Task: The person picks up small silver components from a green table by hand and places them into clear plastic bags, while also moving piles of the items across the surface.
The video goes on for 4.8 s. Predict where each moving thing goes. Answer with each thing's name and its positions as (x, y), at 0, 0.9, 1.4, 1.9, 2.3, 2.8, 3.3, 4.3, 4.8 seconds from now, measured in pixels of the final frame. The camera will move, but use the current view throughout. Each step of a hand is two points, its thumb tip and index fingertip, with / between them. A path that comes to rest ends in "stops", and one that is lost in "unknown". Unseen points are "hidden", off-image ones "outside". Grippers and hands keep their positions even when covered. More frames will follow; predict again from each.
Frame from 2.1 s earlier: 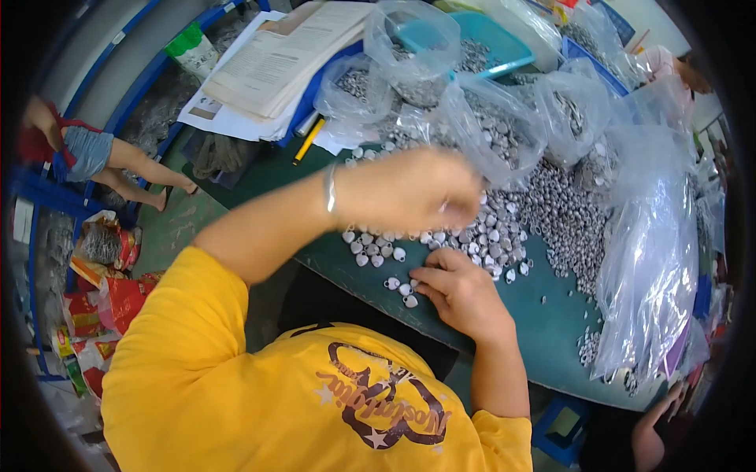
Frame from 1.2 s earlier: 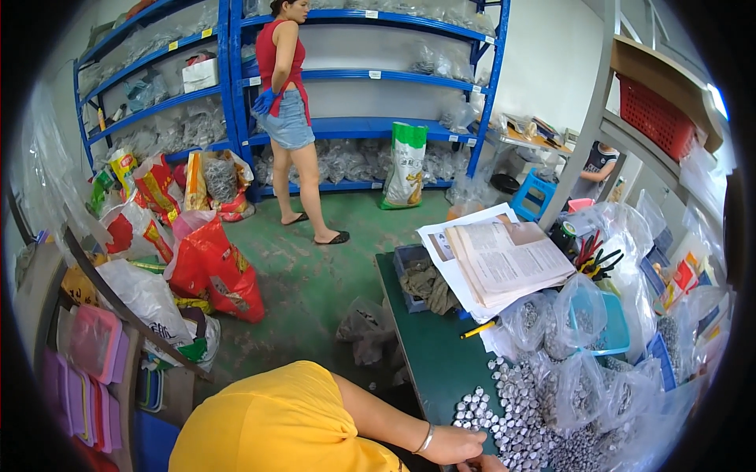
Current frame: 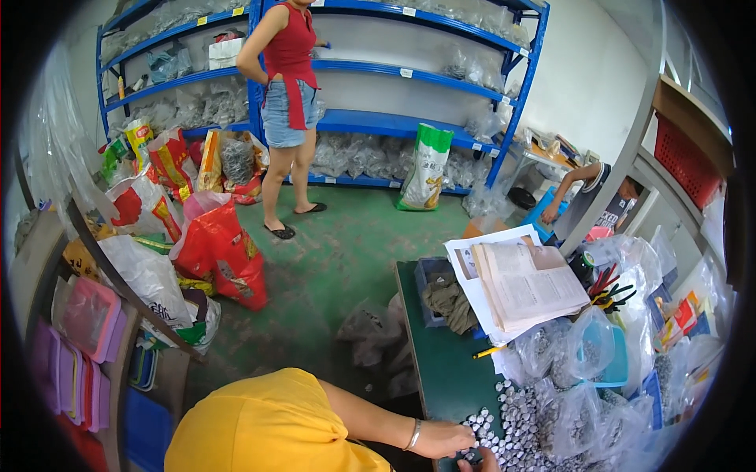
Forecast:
left hand: (455, 455)/(462, 448) (450, 457)/(451, 452) (460, 444)/(465, 441) (454, 456)/(466, 449) (478, 424)/(477, 426) (467, 444)/(476, 440) (523, 454)/(527, 452) (465, 451)/(480, 437) outside
right hand: (466, 463)/(479, 454) (467, 470)/(475, 463) (529, 463)/(517, 461) (490, 458)/(493, 461) (475, 466)/(486, 465) (458, 458)/(467, 458) (530, 439)/(520, 435) outside outside

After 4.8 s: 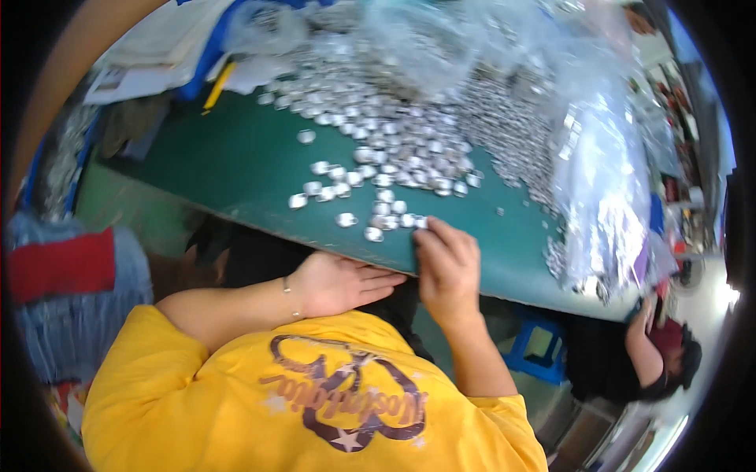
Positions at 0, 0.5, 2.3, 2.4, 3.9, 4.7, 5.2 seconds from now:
large clear bag of flat silver pieces: (530, 75) (530, 75) (530, 75) (530, 75) (530, 75) (549, 49) (569, 37)
handful of silver heart charms: hidden hidden hidden hidden (325, 281) (284, 194) (493, 27)
left hand: (360, 237)/(392, 251) (345, 237)/(377, 240) (339, 236)/(364, 239) (337, 237)/(361, 241) (348, 266)/(357, 275) (314, 163)/(334, 174) (534, 48)/outside
right hand: (429, 253)/(424, 233) (370, 291)/(367, 271) (356, 284)/(350, 264) (353, 293)/(345, 275) (533, 114)/(525, 104) outside outside

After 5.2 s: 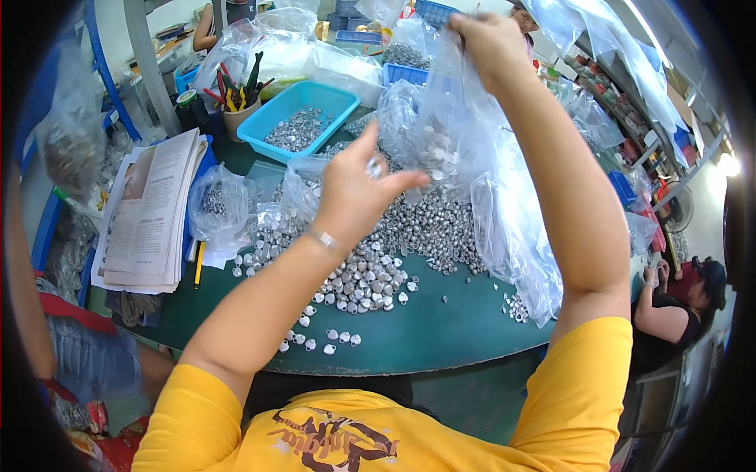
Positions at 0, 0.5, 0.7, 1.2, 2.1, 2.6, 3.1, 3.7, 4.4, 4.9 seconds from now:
large clear bag of flat silver pieces: (444, 132) (165, 155) (67, 228) (55, 293) (120, 200) (119, 216) stops
small clear bag of silver parts: hidden (492, 175) (468, 159) (303, 52) (162, 135) (125, 171) (125, 171) (125, 171) hidden hidden
handful of silver heart charms: (374, 169) hidden hidden hidden hidden (76, 254) (125, 298) hidden hidden hidden
left hand: (411, 172)/(379, 130) (119, 121)/(131, 121) (25, 221)/(30, 212) unknown
right hand: (444, 20)/(444, 28) (483, 163)/(485, 133) (489, 132)/(485, 130) outside (127, 145)/(119, 145) (202, 149)/(184, 126) (391, 264)/(386, 251) (373, 189)/(376, 183) (372, 324)/(371, 316) (347, 321)/(349, 311)

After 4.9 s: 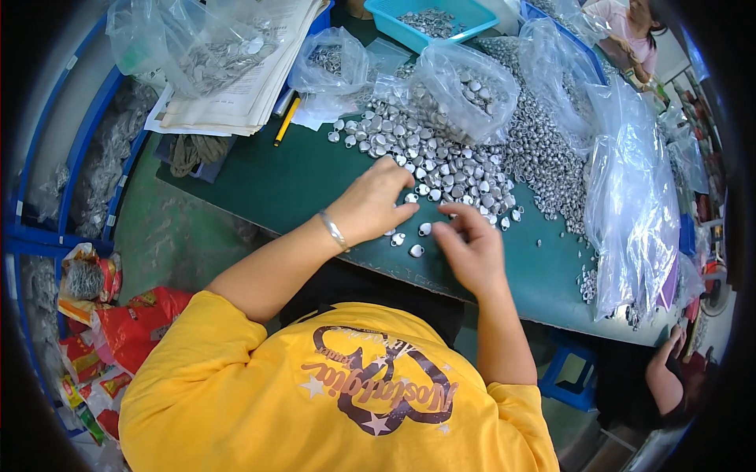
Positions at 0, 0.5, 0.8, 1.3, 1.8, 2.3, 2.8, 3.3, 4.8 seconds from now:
handful of silver heart charms: hidden hidden hidden hidden (390, 294) (411, 301) (411, 300) (413, 302) (399, 302)
left hand: (410, 201)/(404, 186) (393, 207)/(389, 194) (364, 192)/(361, 188) (373, 257)/(390, 258) (388, 274)/(406, 277) (402, 259)/(434, 272) (403, 258)/(434, 268) (408, 264)/(436, 276) (400, 257)/(427, 276)
right hand: (444, 229)/(448, 219) (416, 254)/(428, 243) (427, 223)/(425, 211) (362, 283)/(353, 275) (349, 161)/(338, 141) (449, 261)/(447, 226) (435, 297)/(438, 285) (424, 311)/(420, 299) (402, 248)/(387, 229)

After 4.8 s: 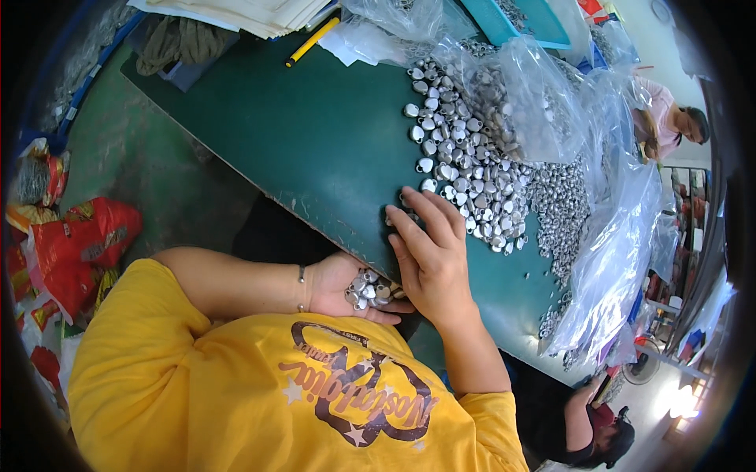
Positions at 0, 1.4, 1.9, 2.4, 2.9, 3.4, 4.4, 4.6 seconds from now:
handful of silver heart charms: (369, 290) (532, 79) (543, 113) hidden hidden hidden hidden hidden
handful of silver heart charms: hidden hidden hidden (535, 234) (555, 240) (568, 248) (484, 221) (483, 221)
left hand: (387, 245)/(411, 274) (545, 51)/(560, 62) (576, 78)/(576, 89) (510, 162)/(529, 167) (493, 201)/(531, 216) (495, 196)/(529, 210) (490, 187)/(519, 194) (487, 188)/(517, 195)
right hand: (403, 243)/(397, 218) (461, 222)/(484, 212) (468, 221)/(484, 212) (559, 219)/(558, 205) (590, 228)/(587, 207) (611, 233)/(600, 215) (619, 241)/(599, 242) (609, 239)/(588, 241)

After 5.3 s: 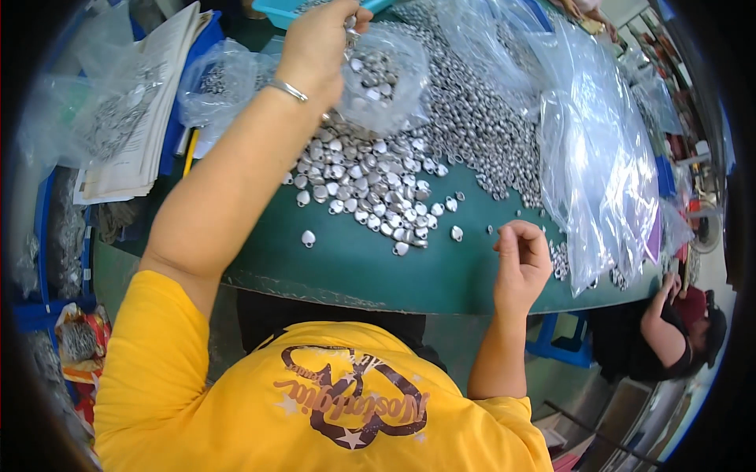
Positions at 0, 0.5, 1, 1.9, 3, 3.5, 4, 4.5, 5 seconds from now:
left hand: (351, 6)/(364, 12) (410, 209)/(422, 195) (380, 212)/(384, 205) (399, 203)/(402, 196) (391, 218)/(396, 205) (408, 204)/(404, 197) (385, 217)/(384, 204) (336, 142)/(352, 150) outside
right hand: (505, 230)/(506, 231) (479, 218)/(477, 207) (439, 202)/(445, 199) (446, 212)/(441, 200) (429, 224)/(434, 211) (427, 240)/(427, 234) (439, 239)/(439, 234) (449, 192)/(439, 204) (448, 1)/(428, 3)

